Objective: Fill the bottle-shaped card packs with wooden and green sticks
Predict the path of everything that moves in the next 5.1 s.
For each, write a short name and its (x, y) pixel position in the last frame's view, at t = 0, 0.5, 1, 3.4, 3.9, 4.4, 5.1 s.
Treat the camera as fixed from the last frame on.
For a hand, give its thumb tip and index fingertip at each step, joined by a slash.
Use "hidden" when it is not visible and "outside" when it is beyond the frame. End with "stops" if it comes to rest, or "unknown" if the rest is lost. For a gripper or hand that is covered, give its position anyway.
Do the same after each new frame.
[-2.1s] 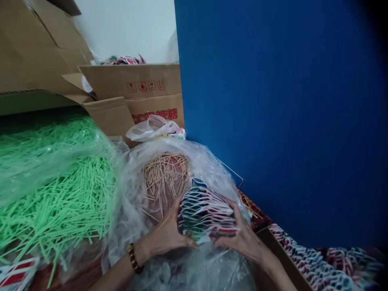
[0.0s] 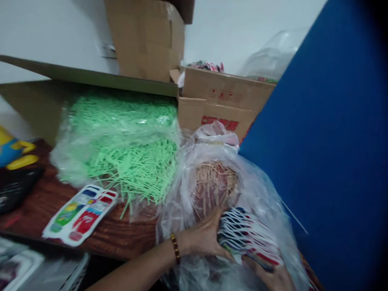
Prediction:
stack of bottle-shaped card packs: (249, 238) outside outside hidden hidden hidden hidden
bottle-shaped card pack: (81, 215) (81, 215) (81, 215) (81, 215) (82, 215) (57, 215) (108, 248)

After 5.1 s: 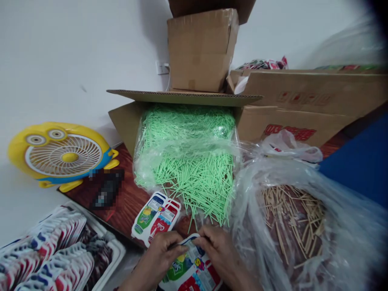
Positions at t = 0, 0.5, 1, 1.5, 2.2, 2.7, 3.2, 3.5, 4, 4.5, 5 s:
bottle-shaped card pack: (191, 268) (192, 279) outside outside outside outside outside outside outside outside outside
small bunch of green sticks: hidden hidden hidden hidden hidden hidden (219, 193) (210, 215) (207, 222) (211, 222) (225, 236)
left hand: (188, 246)/(182, 260) (189, 253)/(183, 265) (186, 266)/(180, 287) (197, 276)/outside (196, 279)/outside (196, 280)/outside (195, 279)/outside (196, 281)/outside (197, 283)/outside (194, 283)/outside (197, 273)/(196, 288)
right hand: (196, 238)/(201, 248) (194, 239)/(198, 248) (214, 214)/(211, 218) (212, 203)/(212, 197) (208, 202)/(209, 200) (211, 191)/(210, 195) (216, 186)/(216, 189) (206, 213)/(205, 215) (204, 221)/(202, 224) (207, 222)/(202, 225) (225, 224)/(224, 221)

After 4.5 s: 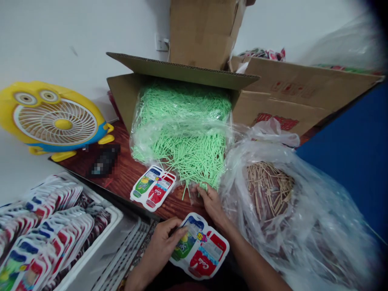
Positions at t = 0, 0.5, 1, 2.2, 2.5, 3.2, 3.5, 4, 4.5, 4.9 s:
bottle-shaped card pack: (199, 247) (203, 244) (208, 242) (203, 207) (205, 208) (203, 207) (209, 214) (220, 228) (238, 224) (240, 221)
small bunch of green sticks: (203, 187) (215, 190) (217, 201) (197, 201) (197, 200) (195, 200) hidden hidden hidden hidden
left hand: (187, 227)/(183, 240) (190, 219)/(189, 230) (194, 217)/(195, 227) (198, 206)/(199, 199) (198, 204)/(200, 200) (200, 202)/(199, 195) (212, 208)/(207, 197) (222, 218)/(220, 218) (240, 218)/(235, 218) (243, 216)/(239, 222)
right hand: (200, 186)/(195, 190) (216, 181)/(215, 181) (217, 197)/(212, 192) (209, 197)/(206, 201) (207, 196)/(205, 198) (208, 199)/(208, 201) (217, 198)/(218, 203) (227, 208)/(229, 213) (246, 206)/(246, 212) (265, 188)/(262, 195)

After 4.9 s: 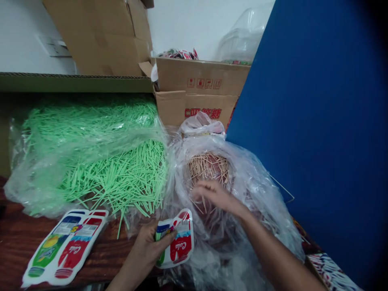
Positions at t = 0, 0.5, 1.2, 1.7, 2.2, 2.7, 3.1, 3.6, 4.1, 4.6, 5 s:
bottle-shaped card pack: (174, 239) (166, 242) (159, 248) (160, 250) (160, 252) (159, 254) (159, 254) (158, 253) (162, 255) (162, 259) (162, 259)
small bunch of wooden sticks: hidden hidden hidden (213, 186) (211, 189) (210, 191) (214, 186) (209, 187) (207, 191) (205, 194) (206, 197)
left hand: (176, 231)/(175, 239) (170, 234)/(167, 240) (163, 239)/(161, 241) (163, 242)/(161, 243) (164, 242)/(162, 247) (162, 244)/(160, 251) (162, 243)/(161, 249) (162, 243)/(161, 247) (165, 246)/(163, 254) (165, 251)/(164, 258) (165, 250)/(164, 257)
right hand: (197, 186)/(198, 194) (220, 165)/(223, 164) (217, 169)/(218, 174) (211, 186)/(209, 187) (200, 198)/(200, 198) (207, 192)/(206, 195) (209, 183)/(211, 189) (207, 188)/(205, 188) (207, 191)/(205, 190) (205, 192)/(202, 193) (204, 196)/(201, 199)

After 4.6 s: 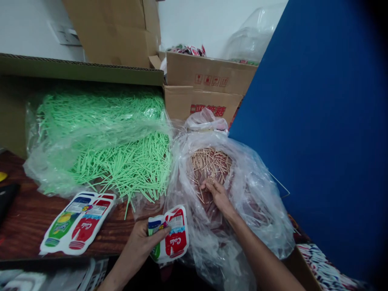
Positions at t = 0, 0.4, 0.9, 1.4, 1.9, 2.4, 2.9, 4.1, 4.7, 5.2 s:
bottle-shaped card pack: (168, 235) (167, 235) (169, 235) (169, 237) (171, 236) (207, 229) (197, 225) (198, 240) (196, 237) (170, 237)
small bunch of wooden sticks: (207, 184) (208, 187) (208, 186) (208, 186) (207, 188) (202, 195) (210, 196) (205, 210) (203, 201) (208, 191)
left hand: (171, 228)/(169, 235) (170, 228)/(169, 234) (172, 229)/(173, 233) (173, 230)/(174, 232) (174, 231)/(174, 233) (196, 231)/(205, 233) (194, 227)/(199, 230) (194, 244)/(204, 244) (191, 240)/(198, 241) (173, 236)/(172, 241)
right hand: (207, 183)/(204, 184) (206, 186)/(203, 189) (209, 187)/(205, 187) (208, 188)/(205, 186) (208, 187)/(204, 189) (203, 202)/(197, 202) (206, 198)/(201, 203) (197, 214)/(194, 220) (204, 200)/(198, 204) unknown

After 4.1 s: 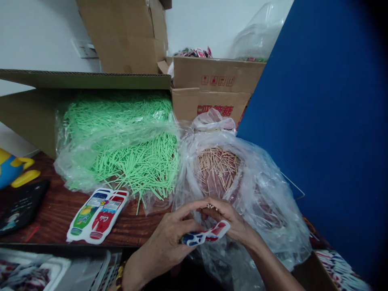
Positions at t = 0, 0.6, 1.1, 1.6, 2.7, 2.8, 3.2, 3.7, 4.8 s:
bottle-shaped card pack: (205, 234) (203, 232) (179, 232) (178, 233) (180, 237) (179, 234) (180, 228) (182, 222) (182, 217)
small bunch of wooden sticks: (212, 207) (210, 199) (215, 189) (220, 182) (200, 199) (193, 205) (188, 218) (190, 214) (190, 207)
left hand: (201, 238)/(211, 239) (199, 235)/(205, 235) (181, 230)/(181, 235) (179, 229)/(180, 230) (183, 228)/(186, 221) (184, 226)/(186, 222) (185, 219)/(187, 218) (185, 217)/(187, 214) (182, 205)/(180, 206)
right hand: (204, 210)/(201, 216) (211, 197)/(205, 201) unknown

